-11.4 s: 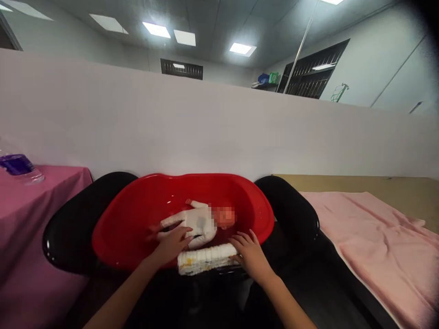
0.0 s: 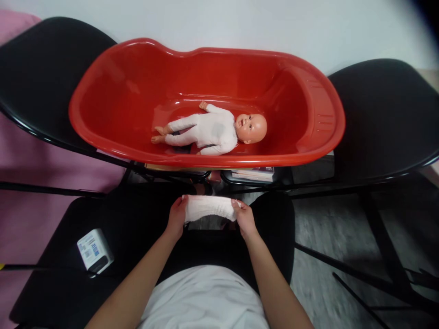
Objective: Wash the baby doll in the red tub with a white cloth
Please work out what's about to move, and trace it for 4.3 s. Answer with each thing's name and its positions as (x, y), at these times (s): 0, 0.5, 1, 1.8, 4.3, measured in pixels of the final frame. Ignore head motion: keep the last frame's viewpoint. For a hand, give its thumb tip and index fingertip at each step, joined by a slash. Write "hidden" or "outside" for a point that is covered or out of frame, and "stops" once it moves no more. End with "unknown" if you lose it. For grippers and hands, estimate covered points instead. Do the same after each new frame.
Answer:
right hand: (232, 199)/(228, 203) (236, 198)/(233, 206) (222, 203)/(217, 203) (217, 209)/(208, 210) (217, 212)/(213, 212)

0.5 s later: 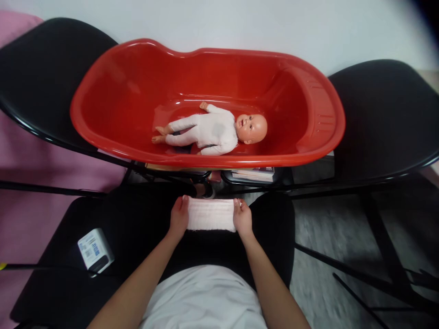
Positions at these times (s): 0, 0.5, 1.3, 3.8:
white cloth: (211, 215) (213, 205) (211, 212) (213, 212)
right hand: (236, 198)/(233, 206) (222, 203)/(217, 203) (217, 209)/(209, 210) (217, 212)/(213, 211)

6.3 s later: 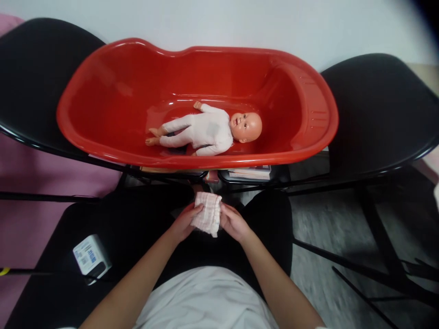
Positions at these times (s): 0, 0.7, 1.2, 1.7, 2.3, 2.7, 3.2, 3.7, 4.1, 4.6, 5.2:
white cloth: (207, 213) (211, 212) (216, 212) (217, 213) (212, 216) (212, 220) (211, 220) (210, 217) (212, 220) (214, 217) (213, 212)
right hand: (221, 205)/(214, 203) (217, 209)/(215, 201) (232, 198)/(222, 200) (234, 197)/(222, 201) (229, 199)/(220, 206) (225, 203)/(221, 211) (225, 206)/(220, 211) (227, 204)/(222, 211) (227, 202)/(222, 208) (230, 199)/(223, 205) (230, 198)/(221, 200)

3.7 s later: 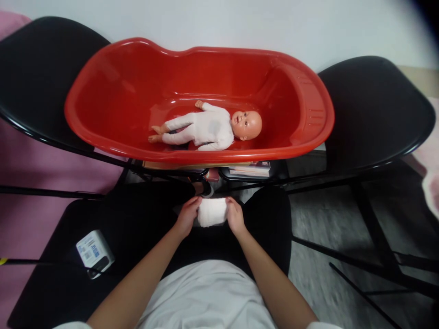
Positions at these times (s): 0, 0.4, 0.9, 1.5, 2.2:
left hand: (202, 198)/(204, 202) (203, 198)/(206, 201) (210, 202)/(215, 202) (208, 202)/(211, 201) (203, 197)/(206, 196)
right hand: (228, 199)/(224, 206) (228, 197)/(223, 203) (232, 194)/(224, 200) (231, 194)/(223, 195) (214, 212)/(211, 203)

